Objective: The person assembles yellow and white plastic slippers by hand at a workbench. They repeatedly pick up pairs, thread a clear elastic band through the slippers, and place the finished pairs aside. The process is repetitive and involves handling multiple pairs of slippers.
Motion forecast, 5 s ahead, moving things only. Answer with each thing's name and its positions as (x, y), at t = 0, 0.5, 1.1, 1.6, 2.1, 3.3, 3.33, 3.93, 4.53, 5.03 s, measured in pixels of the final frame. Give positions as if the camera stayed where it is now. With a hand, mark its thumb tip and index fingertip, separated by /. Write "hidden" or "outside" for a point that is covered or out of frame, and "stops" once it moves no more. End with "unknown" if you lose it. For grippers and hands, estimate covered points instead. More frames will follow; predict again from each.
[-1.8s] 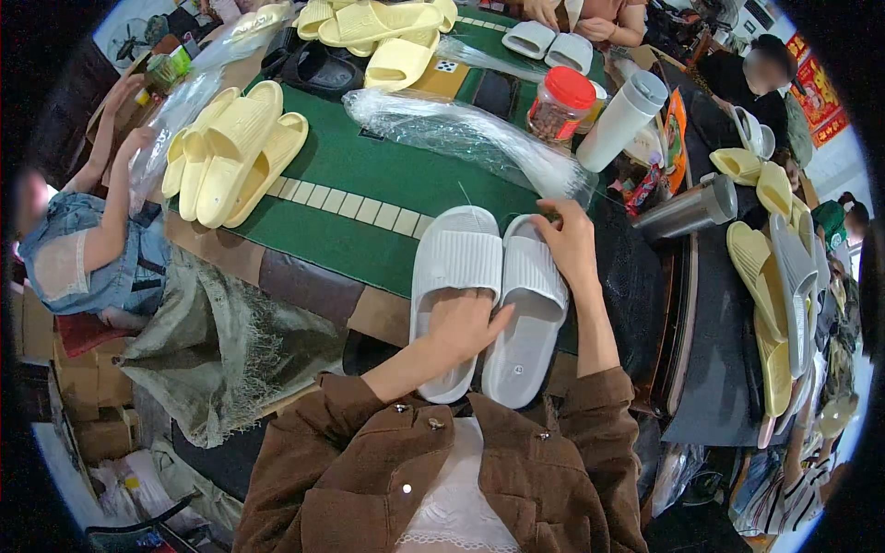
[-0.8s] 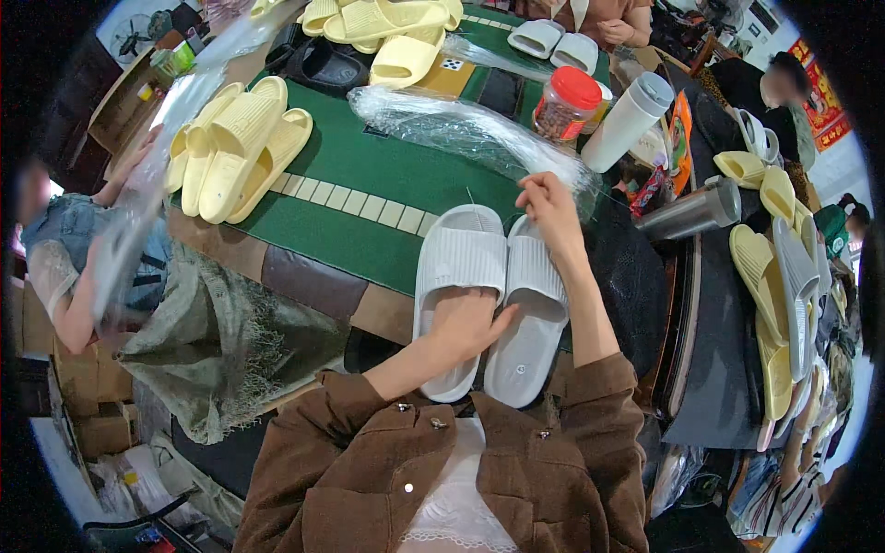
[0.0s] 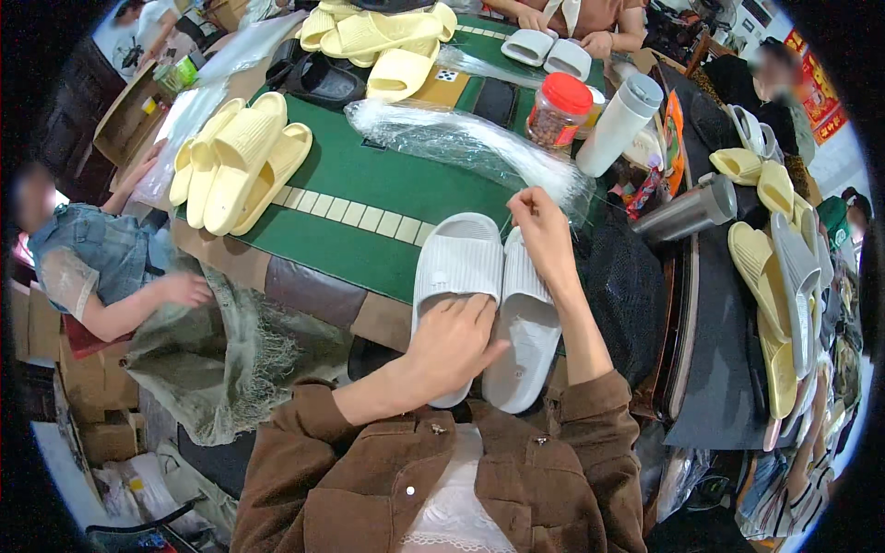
clear elastic band: (509, 218) (520, 212) (517, 216) (515, 218) (519, 222) (515, 220) (515, 220) (516, 230) (536, 234) (696, 343)
left hand: (503, 341)/(490, 312) (516, 221)/(520, 211) (509, 223)/(509, 221) (509, 229)/(508, 224) (509, 229)/(507, 225) (509, 229)/(509, 220) (509, 229)/(508, 220) (507, 233)/(505, 227) (509, 233)/(507, 230) (501, 223)/(503, 227)
right hand: (516, 203)/(516, 204) (525, 215)/(522, 214) (528, 219)/(521, 210) (526, 220)/(518, 213) (536, 216)/(523, 209) (524, 217)/(513, 201) (525, 217)/(514, 201) (535, 214)/(520, 202) (610, 231)/(585, 204) (781, 371)/(769, 333)

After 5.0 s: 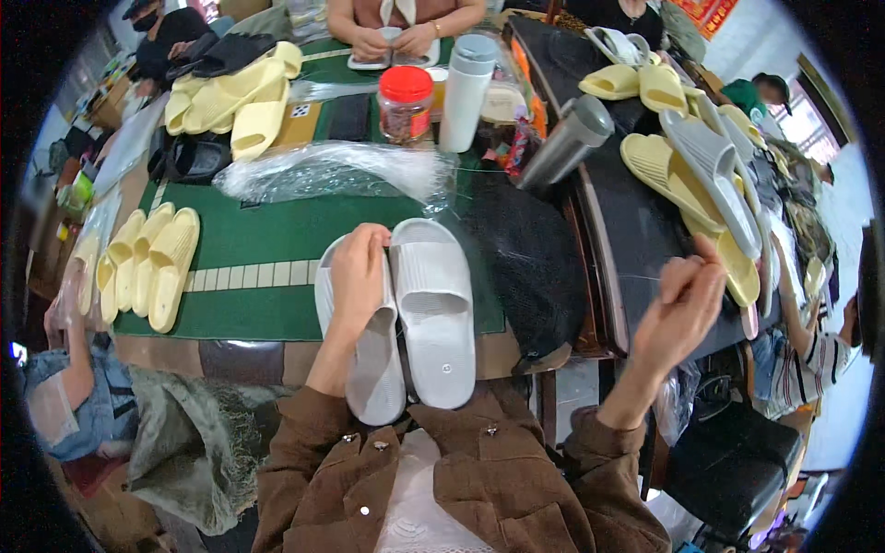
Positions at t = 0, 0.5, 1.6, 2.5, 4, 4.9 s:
white ribbed slipper: (365, 329) (367, 328) (356, 336) (354, 323) (119, 304) (122, 294)
white ribbed slipper: (434, 312) (434, 312) (434, 312) (436, 310) (162, 275) (165, 283)
white ribbed slipper: (711, 174) (711, 174) (734, 155) (641, 315) (613, 300) (335, 287)
white ribbed slipper: (736, 159) (736, 159) (748, 124) (671, 253) (666, 231) (408, 278)
left hand: (377, 234)/(382, 236) (384, 238)/(384, 239) (394, 242)/(392, 240) (422, 354)/(421, 316) (180, 275)/(160, 250) (323, 283)/(289, 233)
right hand: (719, 265)/(691, 231) (747, 180)/(757, 165) (763, 160)/(764, 147) (684, 298)/(682, 273) (668, 295)/(666, 254) (385, 301)/(382, 238)

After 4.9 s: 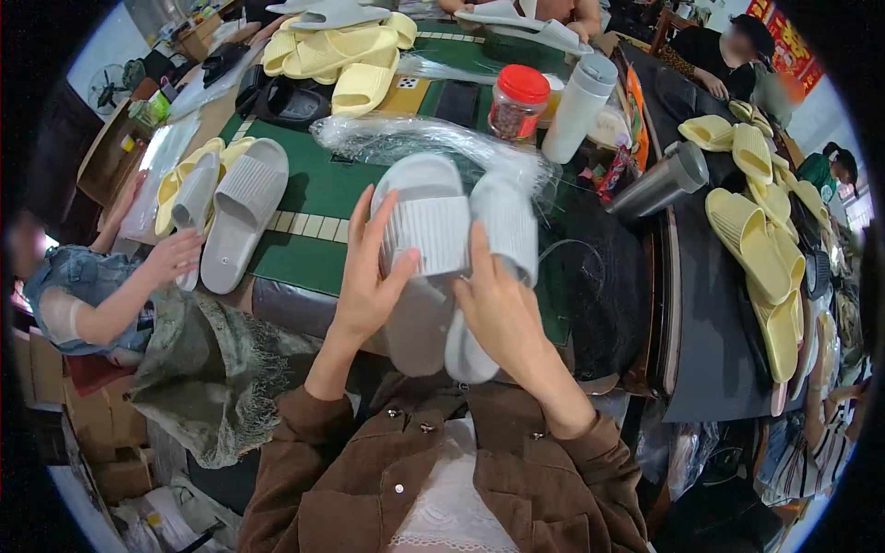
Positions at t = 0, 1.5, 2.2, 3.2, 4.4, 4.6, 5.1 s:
white ribbed slipper: (422, 260) (437, 283) stops
white ribbed slipper: (498, 270) (508, 297) stops
clear elastic band: (581, 249) (483, 315) (582, 268) (485, 371) (482, 212) stops
left hand: (411, 253)/(388, 196) (490, 324)/(503, 286) (449, 282)/(455, 274) (426, 356)/(433, 351) (461, 357)/(486, 308) (466, 357)/(491, 310) (470, 360)/(497, 319)
right hand: (466, 287)/(479, 226) (521, 336)/(484, 329) (667, 284)/(680, 259) (541, 384)/(539, 369) (504, 315)/(498, 297) stops

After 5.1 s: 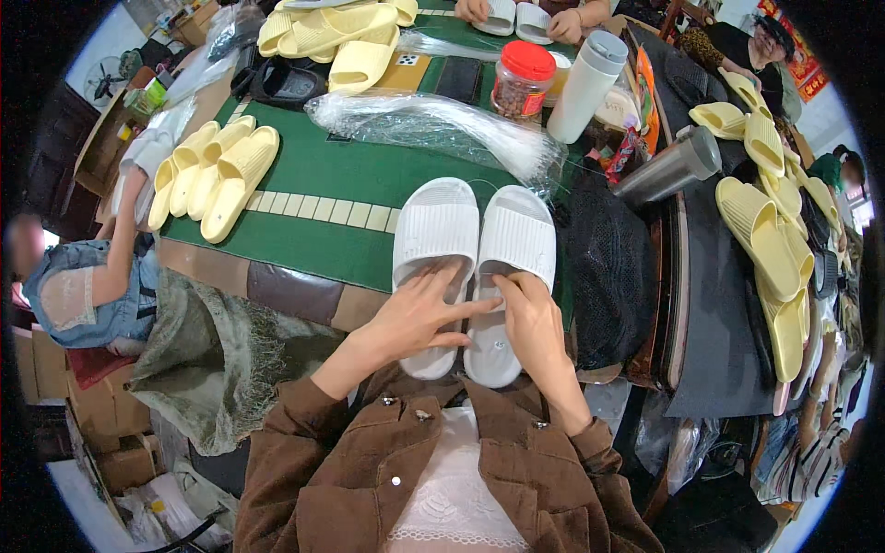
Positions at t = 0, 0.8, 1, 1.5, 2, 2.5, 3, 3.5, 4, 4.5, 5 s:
clear elastic band: (484, 185) (483, 184) (482, 184) (482, 183) (485, 183) (482, 184) (455, 189) (488, 184) (492, 172) (484, 176) (483, 179)
left hand: (470, 345)/(499, 303) (471, 336)/(493, 297) (472, 335)/(492, 297) (476, 329)/(495, 287) (480, 329)/(497, 287) (479, 328)/(494, 284) (479, 327)/(492, 283) (453, 250)/(463, 221) (493, 184)/(491, 179) (476, 178)/(477, 177) (474, 176)/(477, 174)
right hand: (510, 302)/(501, 276) (507, 307)/(500, 277) (507, 306)/(500, 275) (563, 240)/(558, 227) (544, 211)/(550, 215) (513, 191)/(510, 183) (453, 188)/(462, 184) (501, 165)/(496, 165) (501, 174)/(494, 166) (493, 183)/(489, 174) (489, 186)/(488, 178)

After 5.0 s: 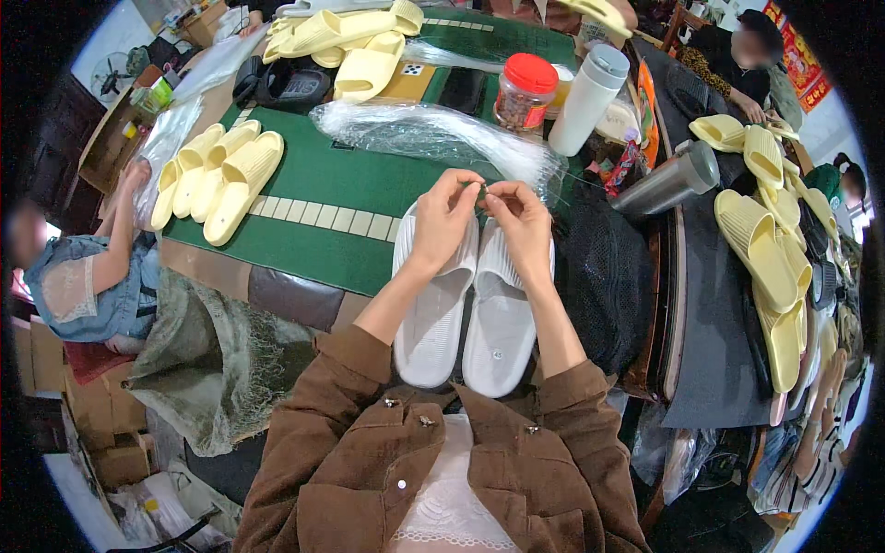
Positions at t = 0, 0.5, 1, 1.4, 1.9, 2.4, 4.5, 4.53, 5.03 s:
white ribbed slipper: (433, 290) (433, 290) (433, 290) (433, 290) (433, 290) (435, 289) (437, 294) (437, 294) (419, 256)
white ribbed slipper: (503, 300) (503, 300) (503, 300) (503, 300) (503, 300) (503, 300) (503, 300) (503, 300) (501, 243)
yellow ribbed slipper: hidden hidden hidden hidden (819, 312) (819, 312) (645, 251) (635, 254) (512, 320)
clear elastic band: (484, 191) (490, 189) (493, 193) (486, 191) (485, 193) (579, 240) hidden hidden hidden
left hand: (474, 188)/(477, 185) (481, 192)/(486, 189) (486, 196)/(489, 192) (482, 194)/(480, 194) (479, 199)/(484, 193) (477, 198)/(485, 196) (479, 208)/(492, 198) (479, 221)/(492, 210) (464, 305)/(467, 282)
right hand: (489, 198)/(488, 189) (488, 197)/(490, 195) (492, 199)/(497, 188) (485, 199)/(485, 185) (490, 198)/(490, 190) (700, 263)/(695, 251) (688, 288)/(673, 259) (672, 290)/(659, 261) (546, 359)/(541, 345)

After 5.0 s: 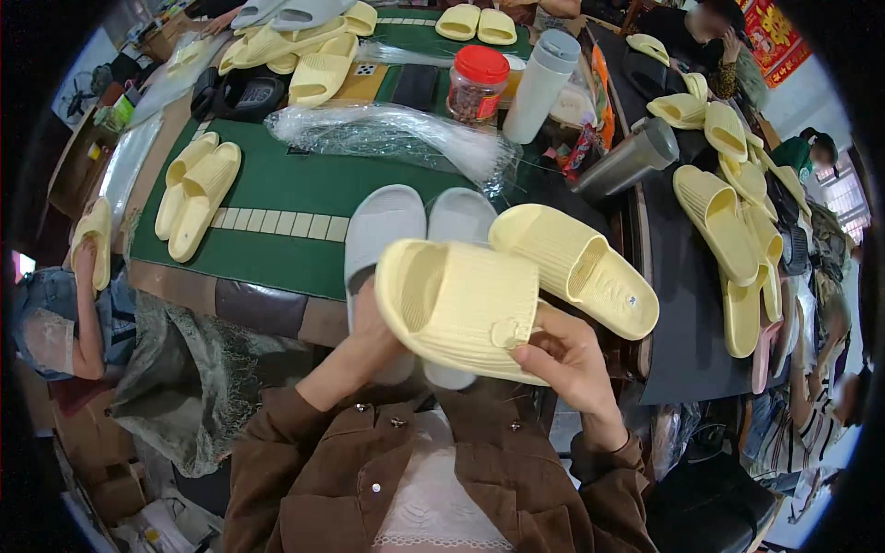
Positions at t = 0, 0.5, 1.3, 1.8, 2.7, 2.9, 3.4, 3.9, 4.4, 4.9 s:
white ribbed slipper: (376, 256) (217, 215) (175, 182) stops
white ribbed slipper: (458, 235) (277, 212) (214, 194) stops
yellow ribbed slipper: (467, 310) (402, 309) (426, 289) (372, 276) (390, 290) (382, 291) (403, 292) stops
yellow ribbed slipper: (574, 268) (574, 268) (521, 284) (470, 273) (481, 289) stops
clear elastic band: hidden hidden hidden hidden hidden hidden (475, 221) (479, 220) (508, 257) (514, 224)
left hand: (426, 300)/(427, 277) (248, 205)/(248, 202) (404, 273)/(397, 220) (355, 255)/(363, 210) (439, 266)/(446, 226) (429, 264)/(436, 227) (460, 278)/(462, 248) (460, 256)/(465, 215) (456, 266)/(459, 258) (439, 275)/(438, 274)
right hand: (509, 346)/(504, 333) (437, 348)/(435, 336) (551, 287)/(559, 252) (503, 266)/(514, 257) (813, 282)/(816, 220) (725, 204)/(702, 148) (490, 212)/(479, 208) (498, 222)/(485, 214) (596, 240)/(563, 247) (537, 270)/(546, 232)

